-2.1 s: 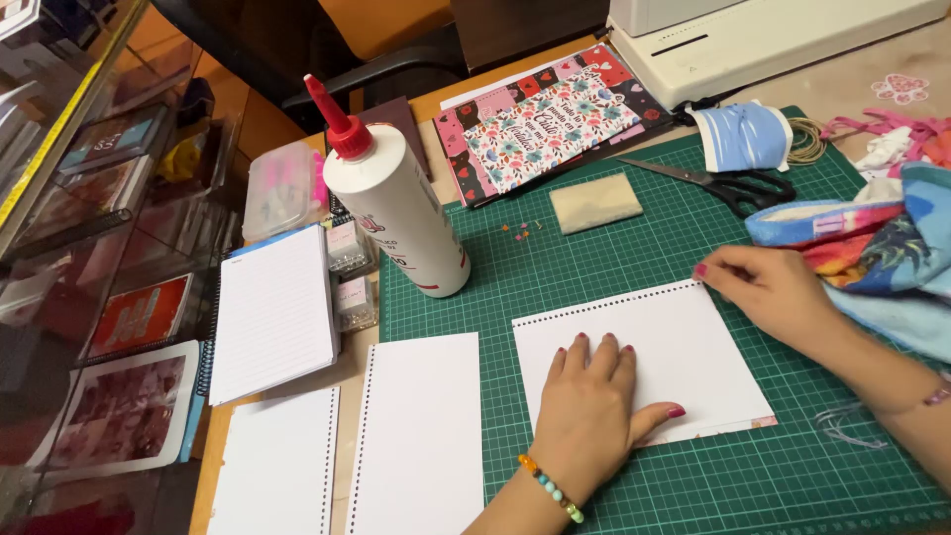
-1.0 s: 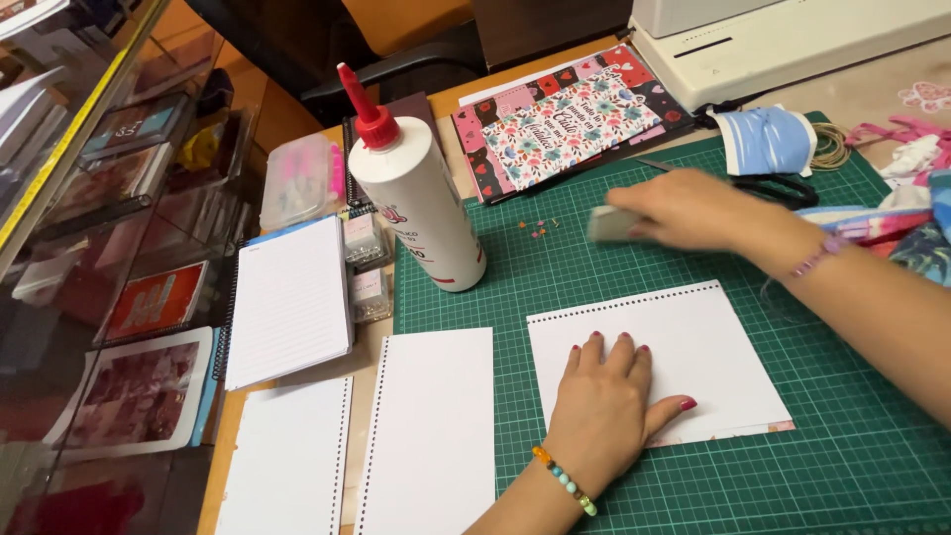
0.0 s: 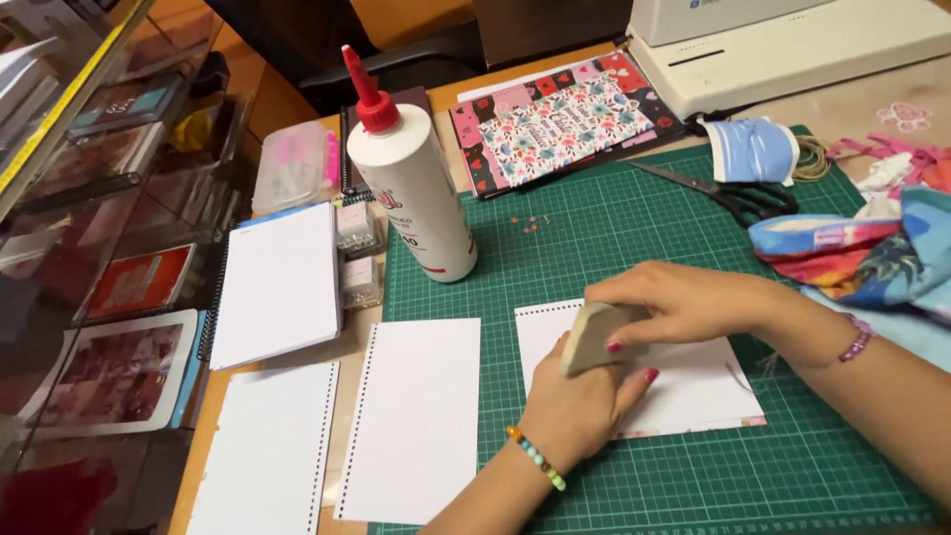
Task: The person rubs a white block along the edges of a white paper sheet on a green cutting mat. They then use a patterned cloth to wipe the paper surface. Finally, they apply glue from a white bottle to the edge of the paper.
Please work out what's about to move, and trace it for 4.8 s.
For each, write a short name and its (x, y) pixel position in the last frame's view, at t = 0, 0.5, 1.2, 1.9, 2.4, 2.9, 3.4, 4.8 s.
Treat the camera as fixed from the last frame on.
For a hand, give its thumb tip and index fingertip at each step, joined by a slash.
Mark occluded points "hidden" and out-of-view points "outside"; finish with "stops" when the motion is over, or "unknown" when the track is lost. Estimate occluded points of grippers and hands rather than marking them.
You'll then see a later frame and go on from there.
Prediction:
off-white rectangular block: (597, 336) (571, 319) (646, 144) (613, 292) (528, 296) (531, 296) (571, 292) (572, 291)
left hand: (649, 373)/(632, 341) (646, 372)/(618, 356) (650, 378)/(623, 361) (659, 392)/(621, 344) (658, 393)/(619, 343) (655, 392)/(618, 342) (654, 391)/(621, 342) (644, 387)/(619, 343)
right hand: (605, 349)/(613, 333) (576, 334)/(595, 317) (667, 159)/(669, 139) (636, 292)/(637, 292) (538, 308)/(533, 284) (537, 309)/(540, 288) (580, 310)/(575, 284) (564, 303)/(566, 284)

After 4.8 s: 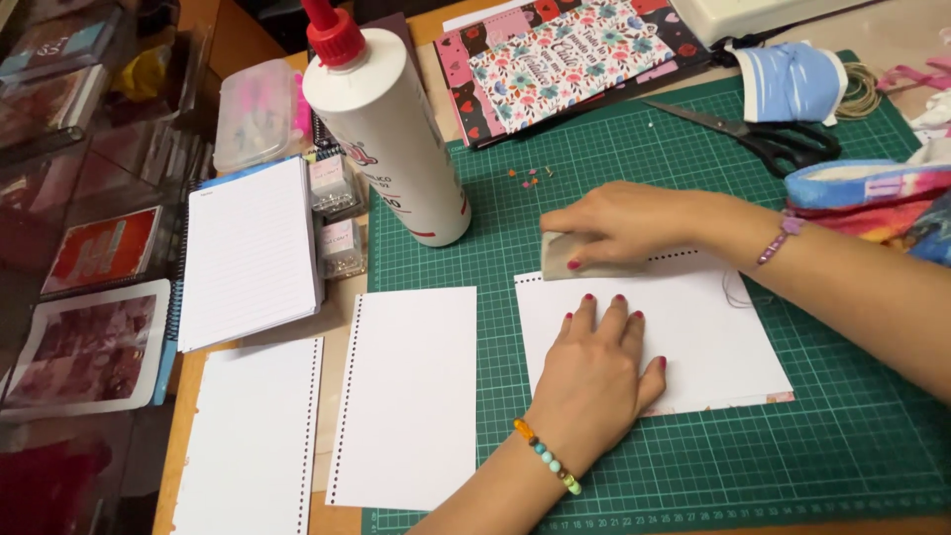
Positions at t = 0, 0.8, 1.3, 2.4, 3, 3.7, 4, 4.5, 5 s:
off-white rectangular block: (582, 257) (711, 220) (570, 253) (709, 222) (530, 255) (648, 155) (685, 149) (731, 151) (676, 236)
left hand: (664, 363)/(635, 313) (661, 365)/(637, 314) (659, 365)/(637, 315) (660, 369)/(636, 316) (657, 368)/(633, 316) (657, 360)/(635, 312) (658, 360)/(634, 313) (673, 456)/(662, 336) (670, 412)/(674, 344)
right hand: (573, 270)/(574, 247) (695, 232)/(685, 208) (552, 261)/(554, 237) (697, 230)/(699, 224) (525, 259)/(512, 241) (623, 103)/(591, 154) (705, 64)/(612, 132) (749, 138)/(671, 122) (704, 248)/(672, 220)

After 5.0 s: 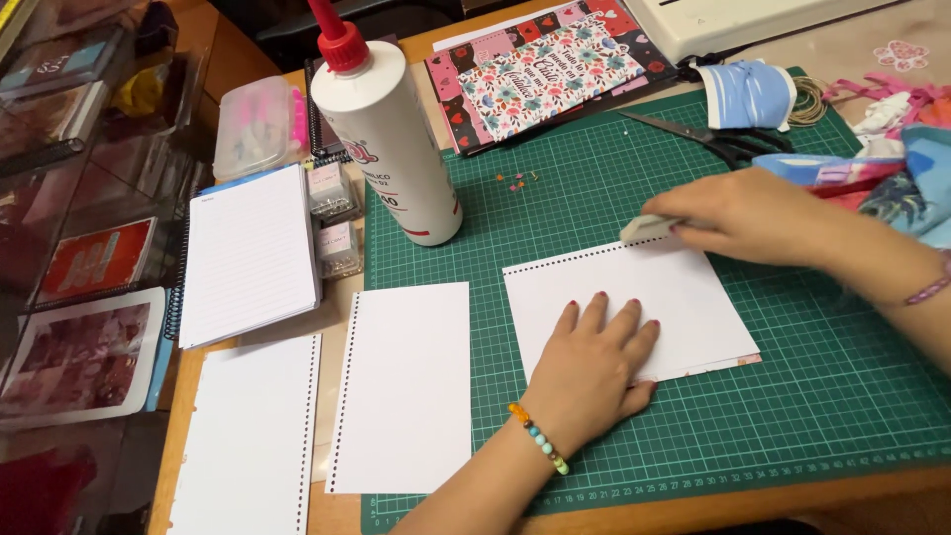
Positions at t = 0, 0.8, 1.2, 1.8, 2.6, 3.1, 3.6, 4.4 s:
off-white rectangular block: (651, 227) (643, 262) (606, 320) (661, 287) (630, 336) (731, 302) (740, 290) (675, 284)
left hand: (652, 388)/(653, 325) (581, 314)/(571, 298) (570, 331)/(554, 273) (571, 339)/(554, 273) (572, 336)/(552, 273) (569, 338)/(553, 271) (568, 342)/(552, 274) (771, 431)/(721, 337)
right hand: (676, 237)/(647, 213) (663, 253)/(623, 261) (604, 301)/(592, 326) (657, 279)/(649, 289) (610, 330)/(620, 342) (721, 295)/(709, 319) (733, 309)/(717, 323) (682, 314)/(645, 299)

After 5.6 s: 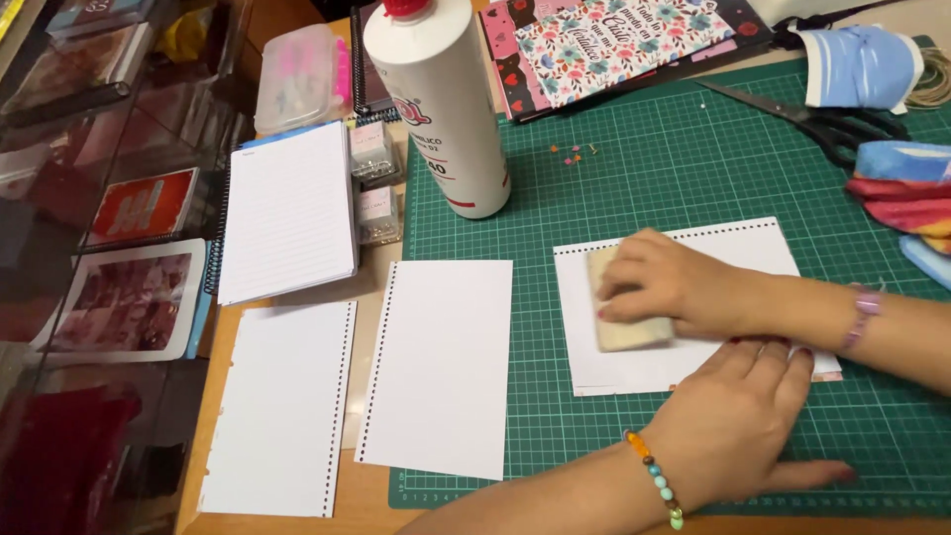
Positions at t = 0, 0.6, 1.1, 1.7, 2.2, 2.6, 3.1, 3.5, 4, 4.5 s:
off-white rectangular block: (629, 300) (601, 299) (710, 298) (646, 310) (671, 244) (670, 342) (721, 328) (827, 330) (795, 309) (791, 291)
left hand: (847, 475)/(806, 348) (844, 482)/(804, 351) (845, 480)/(798, 357) (850, 494)/(808, 356) (730, 352)/(703, 354) (636, 309)/(645, 264) (630, 313)/(641, 258) stops
right hand: (623, 316)/(602, 319) (593, 318)/(576, 317) (725, 324)/(685, 313) (634, 326)/(627, 331) (665, 237)/(642, 256) (660, 348)/(643, 361) (715, 355)/(694, 370) (817, 327)/(805, 354) (805, 328)/(769, 360) (799, 292)/(754, 320)

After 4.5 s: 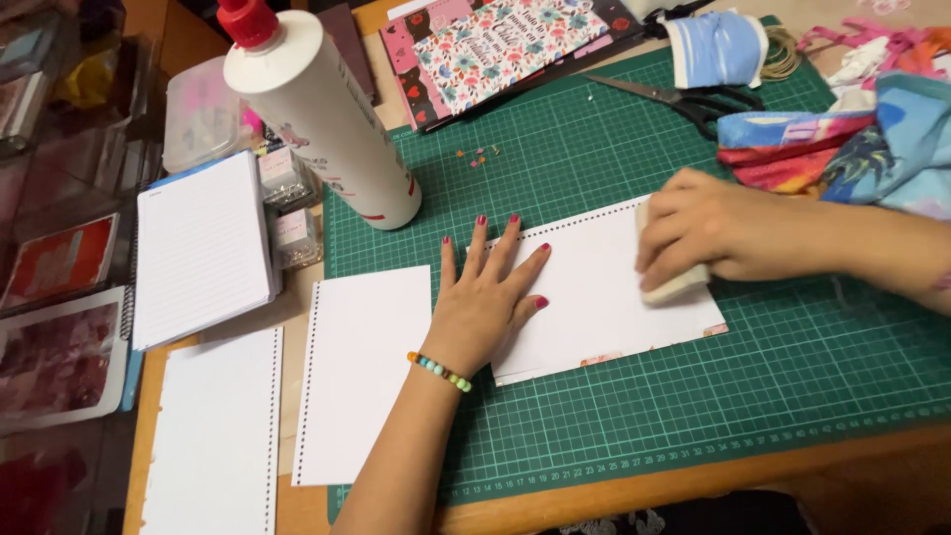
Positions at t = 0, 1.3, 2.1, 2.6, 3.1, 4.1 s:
off-white rectangular block: (670, 265) (680, 242) (675, 281) (663, 288) (720, 204) (666, 217)
left hand: (542, 301)/(544, 250) (545, 303)/(546, 250) (544, 301)/(541, 249) (546, 305)/(543, 251) (546, 298)/(543, 250) (657, 286)/(639, 248)
right hand: (677, 265)/(643, 295) (705, 223)/(670, 229) (700, 289)/(668, 286) (686, 293)/(674, 289) (711, 186)/(672, 163) (677, 195)/(681, 162)

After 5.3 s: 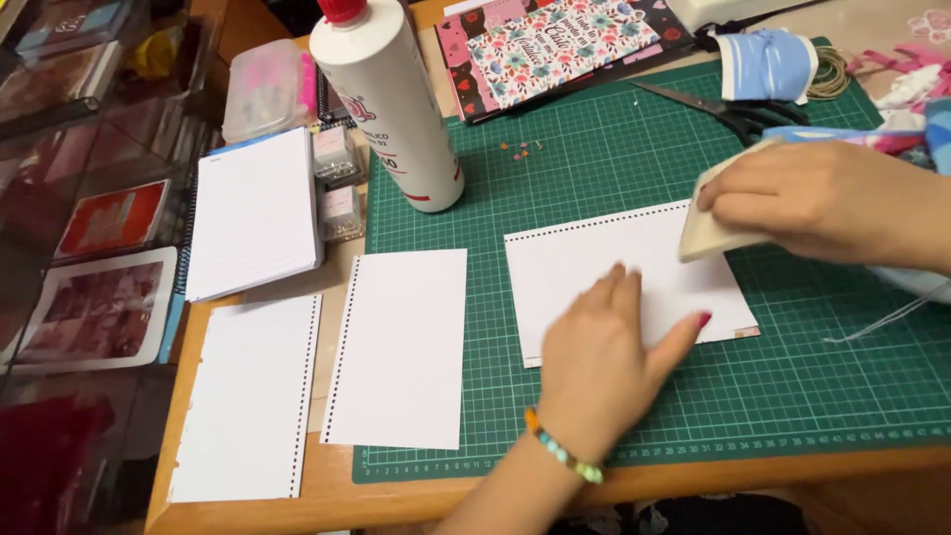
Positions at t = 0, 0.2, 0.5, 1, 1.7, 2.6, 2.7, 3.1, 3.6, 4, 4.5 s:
off-white rectangular block: (721, 213) (654, 240) (612, 288) (548, 298) (598, 302) (556, 311) (564, 305) (539, 313) (552, 314) (585, 280) (583, 274)
left hand: (700, 321)/(633, 268) (773, 376)/(687, 289) (764, 374)/(689, 324) (742, 356)/(693, 314) (737, 353)/(684, 288) (736, 352)/(681, 279) (735, 353)/(680, 286) (738, 351)/(687, 291) (742, 357)/(692, 294) (740, 359)/(697, 317) (736, 349)/(693, 312)
right hand: (748, 208)/(723, 214) (659, 293)/(648, 288) (611, 317)/(598, 332) (543, 329)/(549, 336) (602, 310)/(601, 315) (562, 317)/(562, 318) (563, 309)/(572, 310) (529, 301)/(546, 312) (547, 298)/(558, 310) (598, 316)/(563, 313) (589, 304)/(567, 306)

